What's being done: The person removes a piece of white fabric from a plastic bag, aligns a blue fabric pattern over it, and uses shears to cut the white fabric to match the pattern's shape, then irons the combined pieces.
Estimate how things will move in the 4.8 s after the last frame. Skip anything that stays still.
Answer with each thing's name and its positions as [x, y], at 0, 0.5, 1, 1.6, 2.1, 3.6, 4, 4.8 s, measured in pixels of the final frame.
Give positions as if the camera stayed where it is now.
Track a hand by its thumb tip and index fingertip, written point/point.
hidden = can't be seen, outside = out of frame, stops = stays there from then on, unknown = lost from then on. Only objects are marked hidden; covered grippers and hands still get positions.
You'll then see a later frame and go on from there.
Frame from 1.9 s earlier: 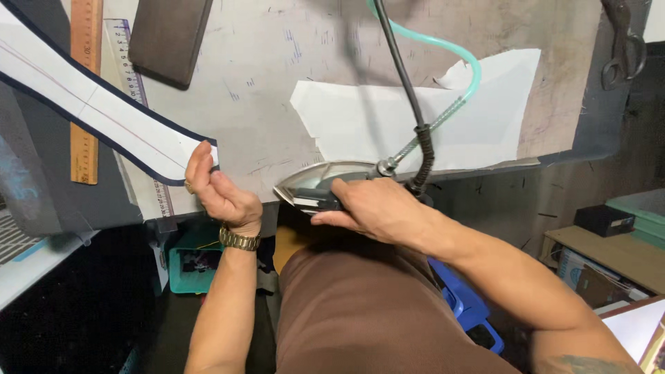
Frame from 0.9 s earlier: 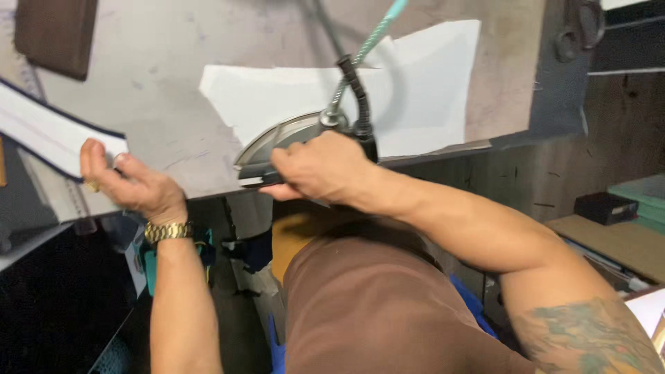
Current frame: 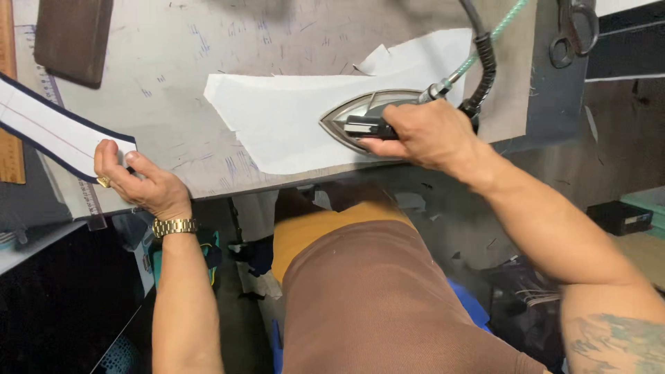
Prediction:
steam iron: [387, 123] [257, 96] [252, 129] [261, 139] [347, 105] [426, 84] [407, 146] outside
left hand: [127, 158]/[113, 143] [122, 154]/[105, 141] [121, 158]/[107, 143] [112, 164]/[99, 148] [127, 158]/[113, 143] [148, 146]/[135, 134] [151, 145]/[138, 132] [150, 140]/[136, 129]
right hand: [365, 145]/[408, 129] [209, 104]/[254, 96] [204, 141]/[249, 138] [220, 159]/[259, 150] [322, 102]/[359, 111] [417, 99]/[453, 91] [391, 178]/[426, 155] outside

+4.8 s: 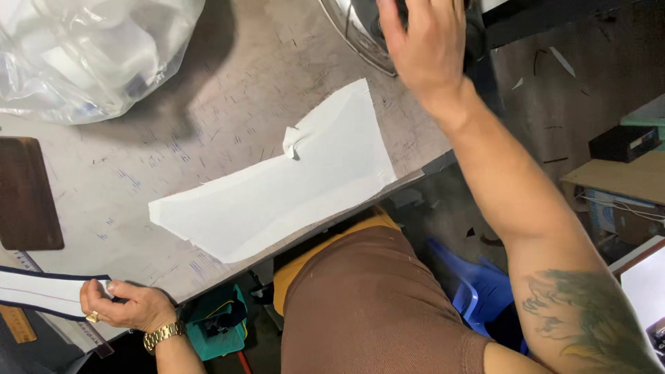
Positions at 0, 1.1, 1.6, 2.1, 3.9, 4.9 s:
steam iron: [376, 31] [376, 9] stops
white fabric with navy pattern piece: [286, 185] outside hidden hidden [153, 245] [153, 245]
translucent plastic bag of white fabric: [93, 57] [93, 57] [93, 57] [93, 57] outside outside
left hand: [108, 286]/[94, 280] outside unknown
right hand: [379, 21]/[398, 27] [308, 188]/[309, 178] [234, 254]/[232, 234] [356, 211]/[360, 190] outside [152, 192]/[170, 177]

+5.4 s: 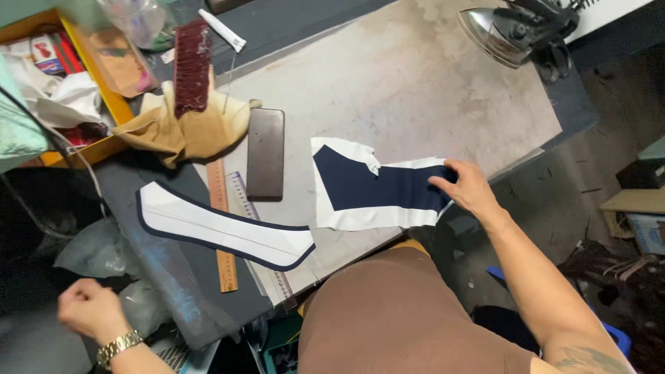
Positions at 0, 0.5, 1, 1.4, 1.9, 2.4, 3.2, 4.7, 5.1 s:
white fabric with navy pattern piece: [379, 187] [386, 191] [435, 141] [440, 137] [439, 139] [421, 148] [433, 139] [447, 138] [445, 134]
large metal shears: [556, 62] [556, 62] [556, 62] [556, 62] [556, 62] [556, 62] [556, 62] [567, 123] [524, 211]
left hand: [101, 277]/[103, 277] [329, 190]/[312, 180] [361, 178]/[350, 165] [351, 176]/[328, 167] [361, 163]/[345, 151] [347, 159]/[347, 138] [412, 146]/[409, 127] [534, 167]/[521, 170] [496, 144]/[495, 136]
right hand: [432, 179]/[443, 165] [432, 191]/[433, 169] [447, 132]/[447, 116] [430, 166]/[430, 152] [409, 184]/[410, 171] [409, 190]/[409, 180] [381, 162]/[378, 150] [566, 143]/[562, 150] [541, 227]/[522, 235]

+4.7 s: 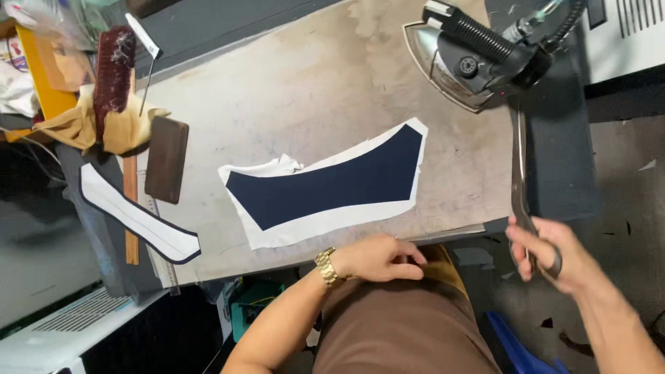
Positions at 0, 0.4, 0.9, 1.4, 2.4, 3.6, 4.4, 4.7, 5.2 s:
white fabric with navy pattern piece: [327, 187] [323, 183] [324, 181] [335, 177] [336, 172] [336, 169] [336, 163] [334, 165] [316, 171]
large metal shears: [523, 203] [432, 283] [418, 269] [402, 251] [399, 245] [404, 223] [407, 205] [407, 206] [446, 180]
left hand: [415, 252]/[412, 247] [379, 210]/[379, 201] [384, 195]/[393, 191] [388, 199]/[401, 200] [389, 200]/[401, 199] [395, 203]/[400, 199] [391, 201]/[399, 199] [394, 206]/[401, 205] [394, 197]/[394, 191]
right hand: [505, 230]/[503, 236] [437, 315]/[425, 311] [415, 307]/[401, 302] [384, 287]/[386, 281] [376, 277]/[379, 277] [382, 256]/[385, 257] [384, 239]/[389, 243] [384, 236]/[389, 240] [457, 232]/[458, 242]

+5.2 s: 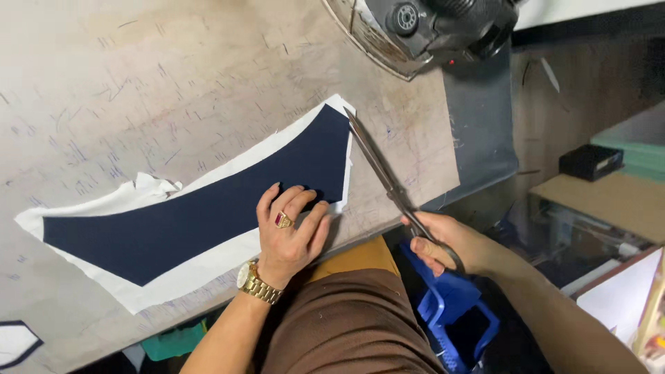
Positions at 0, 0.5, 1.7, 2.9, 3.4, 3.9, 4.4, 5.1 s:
white fabric with navy pattern piece: [208, 213] [205, 219] [195, 240] [195, 240] [175, 219] [81, 199] outside [14, 115]
large metal shears: [399, 197] [412, 155] [427, 161] [506, 254] [291, 195] [275, 231] [376, 155] [383, 158]
left hand: [328, 215]/[326, 205] [311, 203]/[306, 195] [198, 235]/[184, 232] [423, 251]/[427, 229] [37, 269]/outside outside [88, 198]/[79, 178] outside
right hand: [406, 239]/[404, 245] [439, 203]/[426, 181] [448, 211]/[439, 184] [469, 289]/[473, 259] [326, 219]/[330, 196] [313, 251]/[315, 228] [395, 185]/[393, 155] [171, 134]/[158, 103]

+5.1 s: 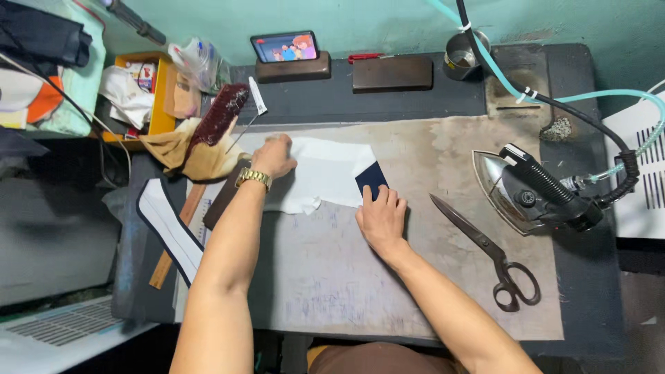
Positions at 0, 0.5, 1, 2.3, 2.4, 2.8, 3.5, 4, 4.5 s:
white fabric with navy pattern piece: [322, 175] [341, 171] [350, 182] [359, 239] [364, 248] [368, 253] [379, 267] stops
large metal shears: [495, 255] [495, 255] [495, 255] [529, 320] [527, 331] [509, 316] [510, 306] [505, 309] [489, 305]
left hand: [293, 158]/[289, 144] [315, 163]/[322, 158] [270, 145]/[274, 142] [399, 293]/[396, 288] [404, 296]/[400, 291] [438, 289]/[429, 280] [437, 296]/[435, 291] [436, 297]/[435, 291] [432, 298]/[434, 294]
right hand: [366, 207]/[371, 190] [360, 191]/[383, 161] [426, 225]/[419, 207] [557, 356]/[552, 353] [560, 364]/[555, 366] [551, 349]/[558, 356] [552, 340]/[544, 328] [544, 345]/[537, 336] [524, 346]/[526, 337]

